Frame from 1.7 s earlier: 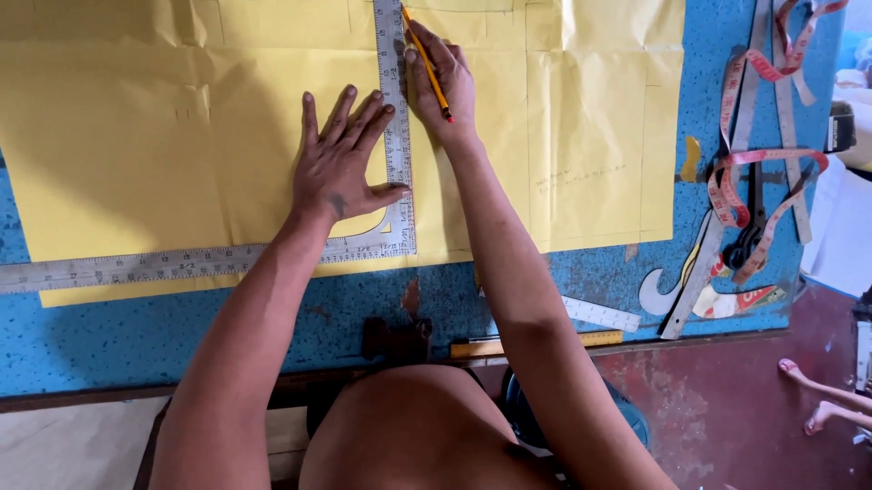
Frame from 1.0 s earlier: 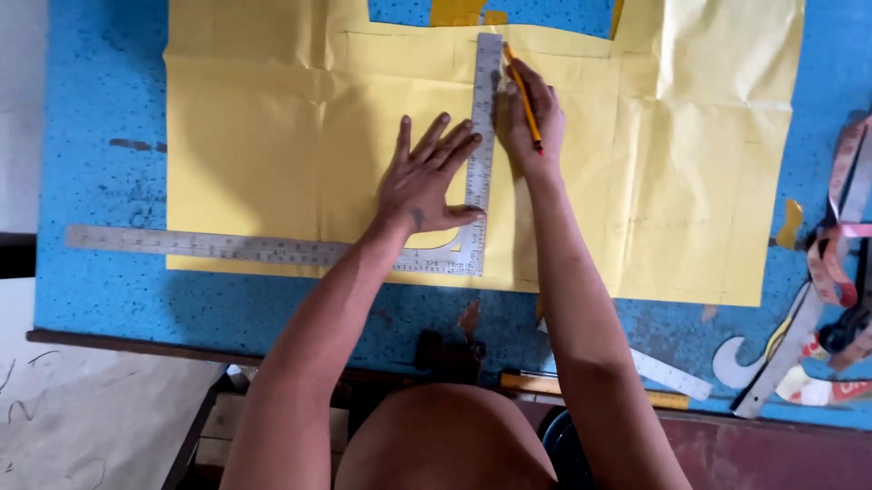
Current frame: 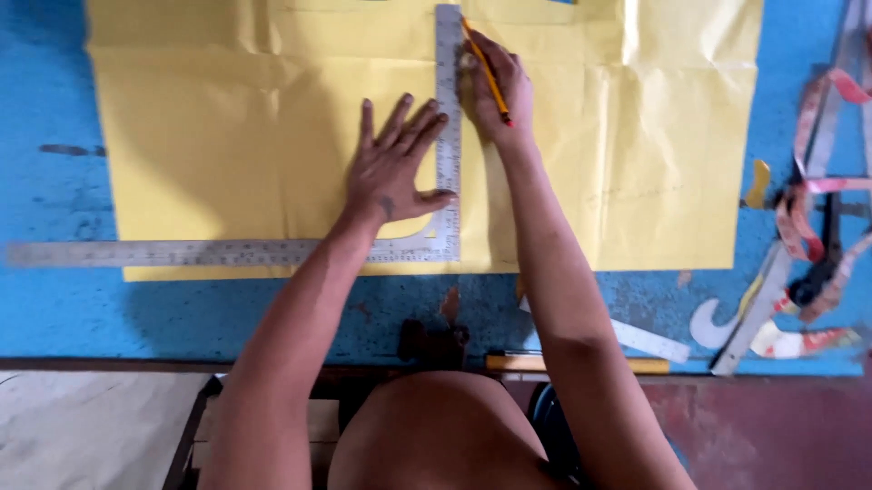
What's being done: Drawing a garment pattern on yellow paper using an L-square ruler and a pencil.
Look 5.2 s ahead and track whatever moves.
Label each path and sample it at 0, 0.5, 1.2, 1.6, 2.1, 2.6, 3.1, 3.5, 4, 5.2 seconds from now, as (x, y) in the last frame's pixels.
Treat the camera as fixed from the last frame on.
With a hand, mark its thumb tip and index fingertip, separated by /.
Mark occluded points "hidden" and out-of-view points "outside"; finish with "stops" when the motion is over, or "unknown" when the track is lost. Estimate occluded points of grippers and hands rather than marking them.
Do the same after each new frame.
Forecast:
orange pencil: (488, 72) (494, 66) (489, 70) (488, 72) (495, 76) (494, 73) (494, 68) (502, 67) (506, 79) (483, 164)
metal L-square ruler: (446, 248) (447, 246) (447, 245) (446, 246) (445, 246) (449, 245) (448, 244) (446, 246) (447, 246) (335, 242)
left hand: (457, 201)/(445, 115) (457, 200)/(447, 114) (458, 198)/(447, 115) (459, 198)/(446, 114) (460, 201)/(446, 116) (458, 198)/(448, 114) (458, 198)/(449, 113) (457, 198)/(446, 114) (458, 197)/(446, 110) (346, 209)/(329, 126)
right hand: (474, 58)/(470, 34) (482, 52)/(477, 29) (480, 54)/(475, 31) (478, 57)/(474, 32) (482, 61)/(481, 33) (480, 58)/(479, 33) (481, 53)/(476, 29) (488, 50)/(481, 31) (496, 60)/(493, 37) (462, 157)/(468, 124)

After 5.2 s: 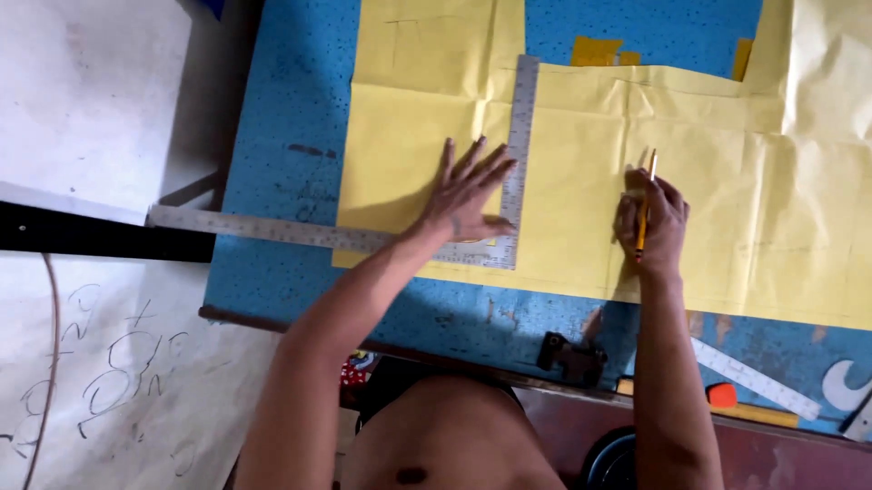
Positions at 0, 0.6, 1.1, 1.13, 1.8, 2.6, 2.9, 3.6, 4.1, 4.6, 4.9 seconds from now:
orange pencil: (644, 206) (702, 230) (689, 232) (676, 243) (563, 211) (559, 209) (564, 208) (662, 219) (846, 236) outside outside
metal L-square ruler: (504, 255) (529, 259) (511, 263) (512, 264) (510, 265) (514, 266) (516, 267) (506, 252) (523, 247) (542, 248) (546, 246)
large yellow pattern paper: (609, 174) (652, 195) (660, 189) (670, 182) stops
left hand: (524, 228)/(517, 160) (548, 238)/(548, 170) (529, 241)/(527, 171) (530, 241)/(527, 171) (527, 240)/(526, 172) (529, 251)/(530, 176) (531, 251)/(531, 175) (524, 234)/(523, 160) (540, 229)/(535, 157) (560, 230)/(549, 158) (564, 228)/(555, 156)
right hand: (626, 198)/(634, 172) (686, 200)/(677, 190) (683, 209)/(678, 187) (669, 212)/(660, 190) (554, 203)/(552, 180) (554, 202)/(551, 177) (557, 200)/(555, 176) (665, 197)/(690, 171) (815, 217)/(858, 204) outside outside

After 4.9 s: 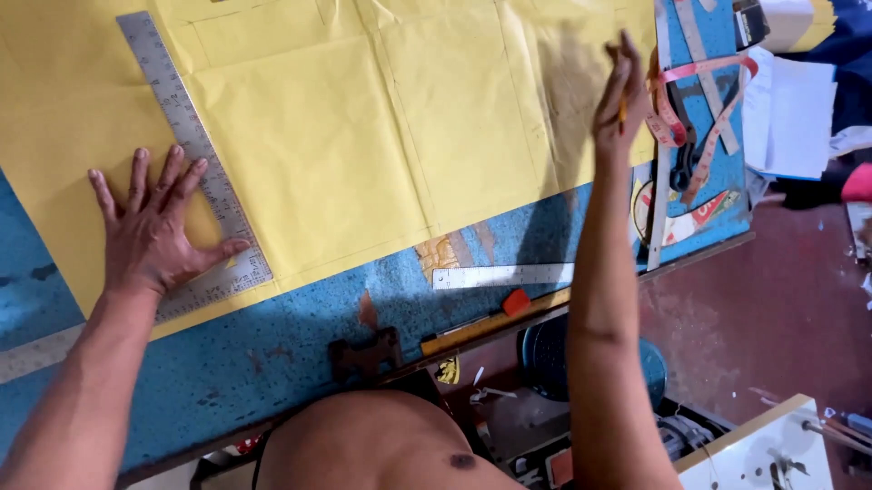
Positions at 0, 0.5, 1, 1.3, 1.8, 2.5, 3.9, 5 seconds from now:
orange pencil: (624, 95) (282, 216) (238, 196) (247, 191) (242, 190) (241, 188) (282, 310) (214, 196)
metal L-square ruler: (249, 269) (234, 273) (247, 272) (245, 276) (250, 280) (249, 285) (246, 283) (229, 288)
left hand: (245, 246)/(203, 157) (229, 240)/(191, 160) (239, 241)/(195, 161) (236, 247)/(194, 162) (247, 253)/(202, 169) (247, 258)/(200, 171) (242, 256)/(192, 168) (228, 262)/(180, 175)
right hand: (626, 67)/(625, 36) (267, 215)/(257, 186) (211, 195)/(214, 165) (224, 189)/(215, 161) (219, 187)/(211, 156) (224, 182)/(209, 155) (258, 299)/(248, 276) (197, 194)/(182, 165)

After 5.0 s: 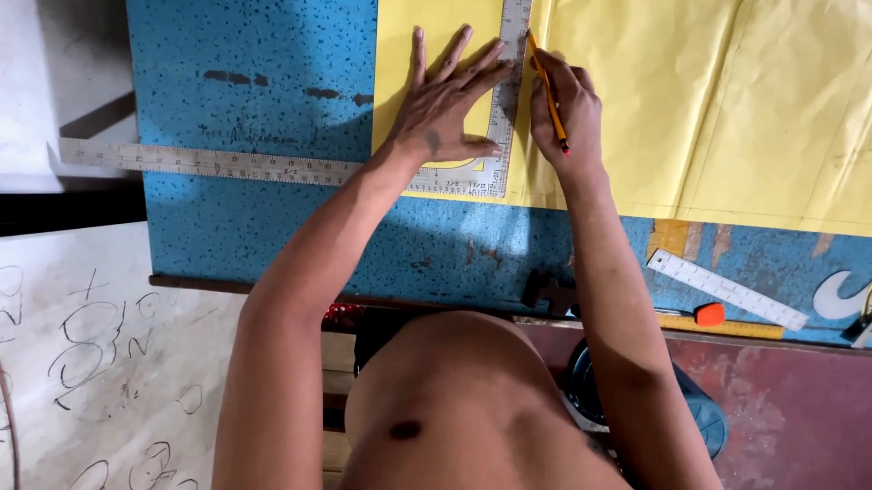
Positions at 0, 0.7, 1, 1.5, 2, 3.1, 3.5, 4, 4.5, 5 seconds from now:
orange pencil: (548, 93) (543, 61) (525, 41) (577, 247) (533, 98) (530, 90) outside (567, 294) (595, 231) (620, 207)
left hand: (504, 158)/(513, 60) (499, 155)/(522, 67) (499, 154)/(505, 67) (489, 159)/(501, 64) (486, 152)/(497, 57) (488, 153)/(497, 55) (485, 149)/(496, 56) (486, 154)/(498, 54) (508, 146)/(527, 53) (522, 130)/(522, 47)
right hand: (540, 84)/(537, 52) (509, 73)/(527, 32) (519, 29)/outside (565, 226)/(557, 199) (522, 92)/(525, 56) (522, 81)/(520, 47) outside (552, 275)/(537, 256) (583, 219)/(586, 187) (612, 203)/(620, 170)

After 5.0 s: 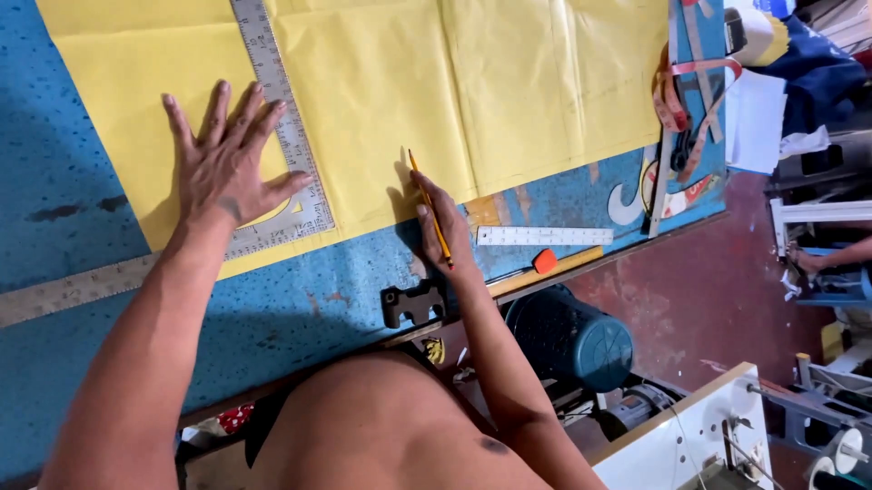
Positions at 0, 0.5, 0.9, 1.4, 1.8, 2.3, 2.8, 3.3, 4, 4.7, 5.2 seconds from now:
orange pencil: (431, 208) (430, 214) (429, 214) (429, 215) (432, 216) (431, 214) (432, 211) (431, 213) (430, 217) (426, 193) (314, 56)
left hand: (310, 174)/(278, 98) (319, 179)/(279, 96) (323, 180)/(281, 96) (322, 183)/(284, 99) (297, 148)/(252, 77) (461, 245)/(458, 119) (513, 232)/(548, 153) (599, 326)/(652, 272) (330, 145)/(309, 54) (297, 121)/(252, 42) (296, 117)/(254, 39)
right hand: (420, 208)/(417, 176) (423, 212)/(420, 180) (420, 215)/(418, 180) (420, 214)/(417, 181) (424, 213)/(421, 182) (416, 208)/(419, 176) (419, 210)/(419, 176) (417, 209)/(417, 179) (421, 213)/(417, 182) (417, 183)/(401, 156) (292, 50)/(286, 15)

